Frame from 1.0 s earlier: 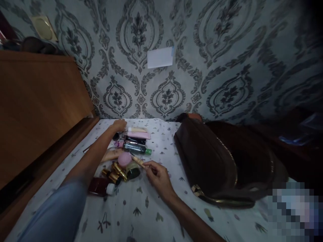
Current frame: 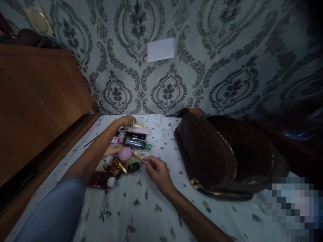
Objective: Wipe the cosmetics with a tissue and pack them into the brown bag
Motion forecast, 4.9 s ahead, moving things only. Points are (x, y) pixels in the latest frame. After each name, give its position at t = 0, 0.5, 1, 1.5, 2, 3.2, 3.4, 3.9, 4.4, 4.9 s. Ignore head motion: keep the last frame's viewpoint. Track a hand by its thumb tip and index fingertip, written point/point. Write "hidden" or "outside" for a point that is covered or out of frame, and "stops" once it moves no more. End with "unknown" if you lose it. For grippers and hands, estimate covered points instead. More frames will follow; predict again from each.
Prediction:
red jar with gold lid: (132, 123) (122, 124) stops
white tissue: hidden hidden hidden (115, 128) (127, 154) hidden hidden hidden hidden hidden
left hand: (132, 125)/(136, 124) (122, 115)/(123, 118) (126, 131)/(130, 128) (120, 128)/(121, 131) (129, 156)/(132, 150) (126, 155)/(128, 151) (130, 153)/(132, 150) (104, 130)/(107, 128) (104, 133)/(101, 133) (103, 132)/(101, 135)
right hand: (145, 162)/(141, 161) (144, 161)/(141, 160) (144, 162)/(141, 161) (144, 163)/(141, 161) (136, 172)/(134, 156) (133, 179)/(129, 164) (137, 175)/(132, 160) (137, 172)/(134, 157) (138, 169)/(136, 158) (137, 170)/(135, 160)

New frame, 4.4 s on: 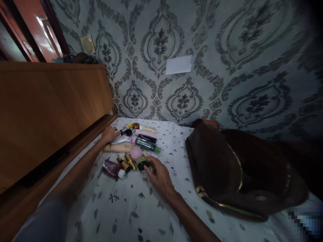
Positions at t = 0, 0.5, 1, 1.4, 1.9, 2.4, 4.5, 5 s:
pink round jar: (136, 153) (136, 153) (136, 153) (136, 153) (139, 154) (156, 165) (170, 195) (171, 205)
white tissue: hidden hidden (125, 118) (135, 140) (140, 149) (149, 164) hidden (169, 208)
left hand: (120, 132)/(117, 132) (120, 131)/(117, 133) (126, 119)/(128, 118) (137, 141)/(143, 140) (134, 156)/(143, 148) (159, 175)/(163, 154) unknown
right hand: (146, 166)/(145, 157) (145, 167)/(144, 159) (146, 166)/(145, 159) (146, 166)/(144, 159) (143, 169)/(145, 160) (150, 179)/(155, 158) (160, 202)/(171, 181) (159, 204)/(165, 192)

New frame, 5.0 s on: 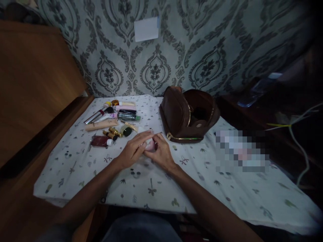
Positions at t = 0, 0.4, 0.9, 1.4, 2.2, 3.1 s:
pink round jar: (150, 144) (156, 139) (156, 142) (150, 137) (149, 138) (176, 127)
white tissue: (148, 142) (150, 145) (150, 142) (140, 135) (141, 140) (144, 141)
left hand: (146, 142)/(154, 133) (147, 147)/(157, 136) (150, 145)/(157, 133) (140, 133)/(143, 126) (152, 149)/(143, 127) (145, 143)/(142, 139)
right hand: (143, 146)/(146, 139) (148, 143)/(152, 135) (144, 145)/(148, 133) (150, 140)/(150, 131) (153, 137)/(147, 129) (175, 133)/(178, 118)

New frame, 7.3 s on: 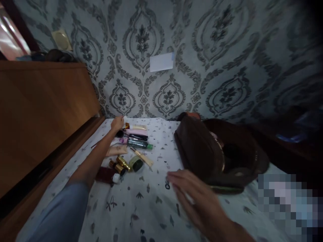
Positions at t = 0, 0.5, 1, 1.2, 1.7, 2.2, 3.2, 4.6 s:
red jar with gold lid: (127, 126) (134, 137) (149, 159) (163, 184) (156, 202) (160, 191) (160, 197) (163, 202)
white tissue: (123, 124) (130, 133) (142, 150) (153, 178) (158, 196) (147, 194) (149, 193) (152, 199)
right hand: (176, 189)/(164, 180) (158, 184)/(151, 179) (154, 188)/(159, 159) (152, 196)/(156, 168) (150, 208)/(153, 192) (149, 202)/(158, 183) (164, 198)/(155, 188) (164, 194)/(160, 187)

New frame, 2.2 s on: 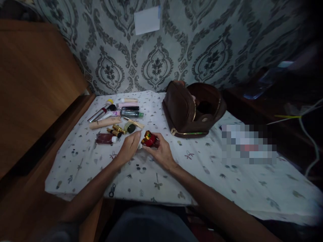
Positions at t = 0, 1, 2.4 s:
left hand: (141, 132)/(145, 139) (145, 139)/(146, 130) (150, 153)/(153, 134)
right hand: (142, 145)/(149, 135) (152, 137)/(146, 135) (152, 136)/(149, 135)

